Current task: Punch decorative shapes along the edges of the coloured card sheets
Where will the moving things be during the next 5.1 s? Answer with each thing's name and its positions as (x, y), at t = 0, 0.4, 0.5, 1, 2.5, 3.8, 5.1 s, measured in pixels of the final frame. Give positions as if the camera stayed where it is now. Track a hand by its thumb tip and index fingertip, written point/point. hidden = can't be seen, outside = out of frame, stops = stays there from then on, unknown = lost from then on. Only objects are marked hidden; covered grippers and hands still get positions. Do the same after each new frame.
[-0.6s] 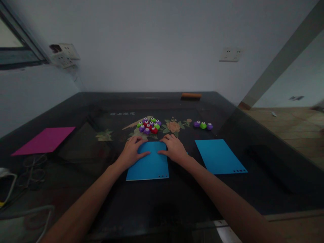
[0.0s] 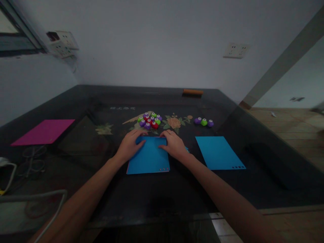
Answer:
blue card sheet: (149, 155) (148, 153) (148, 152) (160, 132) (167, 127) (193, 118) (195, 117)
red craft punch: (155, 125) (155, 125) (155, 125) hidden hidden (154, 124) (166, 126)
left hand: (145, 140)/(147, 134) (143, 134)/(141, 129) (143, 133)/(141, 129) (150, 139)/(146, 144) (148, 137)/(151, 145) (158, 124)/(153, 122) (170, 128)/(165, 121)
right hand: (160, 146)/(160, 138) (161, 142)/(162, 137) (162, 140)/(163, 136) (175, 126)/(179, 124) (174, 138)/(178, 140) (196, 130)/(195, 132) (197, 130)/(196, 131)

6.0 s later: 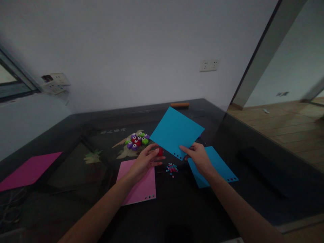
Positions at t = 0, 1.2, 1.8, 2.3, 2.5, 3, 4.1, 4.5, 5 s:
blue card sheet: (177, 132) (168, 137) (165, 139) (163, 141) stops
red craft punch: (160, 153) (162, 166) stops
left hand: (159, 150)/(159, 146) (166, 167)/(166, 163) (165, 167)/(163, 166) stops
right hand: (179, 146)/(181, 148) (173, 153)/(178, 158) (171, 156)/(176, 161) (168, 159)/(171, 164) (169, 160)/(174, 165) (169, 160)/(175, 166) (169, 161)/(177, 167) (168, 161)/(177, 167) (169, 161)/(174, 165)

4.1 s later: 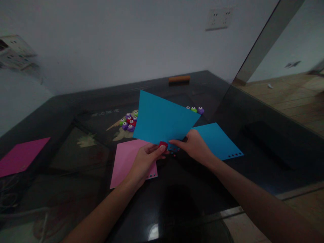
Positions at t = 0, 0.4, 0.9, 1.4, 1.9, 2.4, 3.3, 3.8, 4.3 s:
right hand: (170, 141)/(179, 146) (169, 141)/(179, 147) (169, 141)/(175, 145) (169, 141)/(176, 146) (169, 142)/(178, 148) (169, 142)/(176, 147) (168, 143)/(176, 148) (170, 142)/(172, 140) (171, 141)/(171, 136)

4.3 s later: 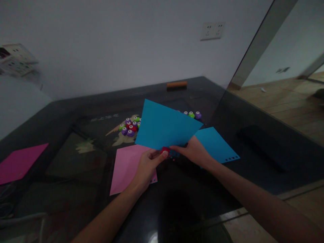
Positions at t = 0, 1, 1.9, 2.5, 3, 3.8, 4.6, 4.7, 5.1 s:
blue card sheet: (166, 127) (168, 126) (180, 116) (181, 115) (182, 114) (227, 99) stops
red craft punch: (166, 152) (166, 152) (168, 156) (166, 154) (165, 149) (166, 145) (183, 119) (183, 119) (185, 117)
left hand: (168, 152)/(170, 148) (170, 153)/(169, 149) (168, 160)/(173, 144) (167, 158)/(171, 147) (167, 153)/(167, 142) (171, 148)/(169, 141) (186, 122)/(185, 119) (187, 122)/(186, 118) (188, 120)/(188, 115)
right hand: (170, 146)/(170, 140) (171, 145)/(172, 140) (179, 138)/(179, 126) (181, 136)/(180, 126) (184, 133)/(182, 127) (226, 117)/(224, 116) (228, 116)/(226, 114) (228, 116)/(226, 114) (231, 115)/(228, 113)

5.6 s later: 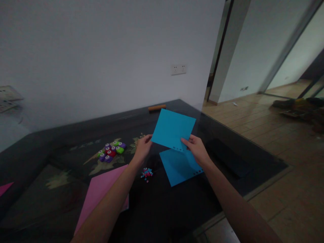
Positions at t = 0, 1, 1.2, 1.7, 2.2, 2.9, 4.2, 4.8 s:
blue card sheet: (174, 130) (169, 146) (171, 149) (181, 158) (182, 162) stops
left hand: (155, 138)/(157, 138) (155, 155)/(150, 151) (158, 158)/(157, 156) (169, 167)/(169, 168) (167, 170)/(169, 172) (165, 173)/(169, 167) (162, 166)/(162, 154) (164, 166)/(164, 155)
right hand: (181, 139)/(180, 137) (182, 141)/(182, 138) (183, 143)/(184, 139) (192, 150)/(191, 148) (192, 153)/(192, 150) (191, 153)/(191, 150) (191, 146)/(189, 144) (190, 146)/(188, 145)

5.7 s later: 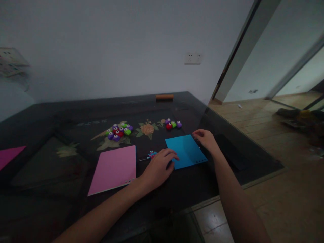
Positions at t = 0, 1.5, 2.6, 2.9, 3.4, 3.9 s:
light pink card sheet: (115, 169) (115, 169) (116, 169) (116, 169) (115, 157) (117, 146)
left hand: (172, 162)/(179, 161) (112, 155)/(115, 147) (110, 153)/(112, 151) (109, 151)/(109, 151) (100, 144)/(102, 143) (114, 156)/(116, 155)
right hand: (195, 135)/(193, 135) (124, 158)/(129, 143) (129, 156)/(128, 147) (127, 153)/(127, 149) (129, 151)/(129, 152) (132, 141)/(131, 141)

